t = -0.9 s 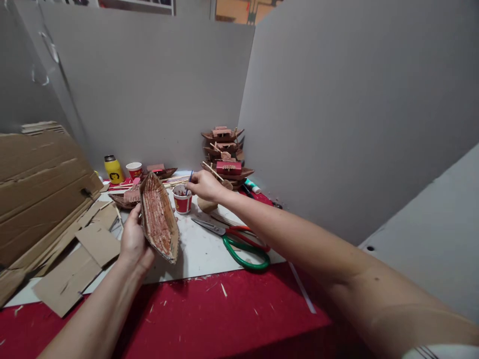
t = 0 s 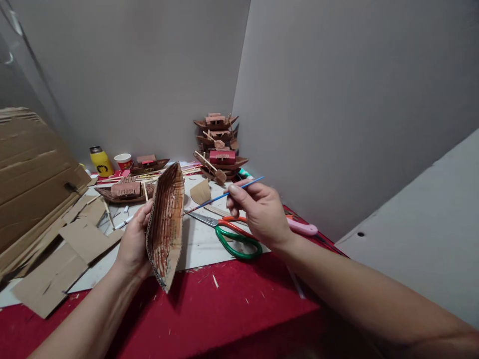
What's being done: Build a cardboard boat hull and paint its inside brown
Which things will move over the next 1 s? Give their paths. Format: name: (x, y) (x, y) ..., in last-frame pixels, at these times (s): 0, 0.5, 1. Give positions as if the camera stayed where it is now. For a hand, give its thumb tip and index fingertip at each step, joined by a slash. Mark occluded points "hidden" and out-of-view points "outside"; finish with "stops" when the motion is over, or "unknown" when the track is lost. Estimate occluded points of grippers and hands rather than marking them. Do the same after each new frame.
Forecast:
cardboard boat hull: (165, 225) (173, 226) (175, 226)
blue paintbrush: (223, 195) (225, 221) (222, 232)
right hand: (230, 186)/(229, 194) (223, 221)/(222, 228) (219, 233)/(216, 239)

